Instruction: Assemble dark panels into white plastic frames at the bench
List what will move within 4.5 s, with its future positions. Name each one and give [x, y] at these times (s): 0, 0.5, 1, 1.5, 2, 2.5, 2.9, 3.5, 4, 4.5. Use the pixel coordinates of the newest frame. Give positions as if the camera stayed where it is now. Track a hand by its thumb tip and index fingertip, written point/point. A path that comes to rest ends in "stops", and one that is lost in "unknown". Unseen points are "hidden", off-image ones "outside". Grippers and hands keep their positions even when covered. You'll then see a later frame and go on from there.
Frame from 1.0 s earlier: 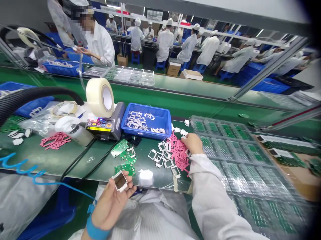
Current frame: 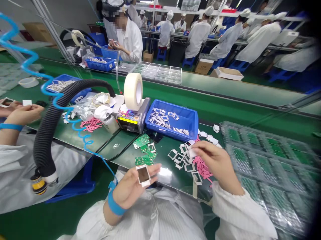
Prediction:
white plastic frame with dark panel: [143, 175] [135, 189] [129, 174] [135, 191] [142, 199] [145, 197] [146, 201] [154, 191] [148, 181] [143, 183]
white square backing plate: [192, 153] [150, 172] [135, 162] [152, 182] [146, 197] [150, 195] [149, 199] [155, 194] [148, 183] [143, 185]
pink rubber connector strip: hidden hidden hidden hidden hidden hidden hidden [199, 148] [195, 148] [144, 173]
left hand: [136, 168]/[152, 169] [126, 186]/[145, 185] [123, 172]/[138, 170] [127, 179]/[146, 188] [139, 178]/[155, 193] [145, 177]/[159, 181] [149, 178]/[161, 189] [146, 187]/[161, 181] [141, 175]/[157, 169] [137, 173]/[153, 170]
right hand: [192, 148]/[190, 150] [145, 169]/[139, 164] [156, 167]/[156, 171] [158, 183]/[146, 175] [154, 206]/[146, 200] [156, 204]/[149, 197] [154, 204]/[148, 203] [199, 150]/[200, 154] [194, 151]/[193, 152] [152, 170]/[149, 175]

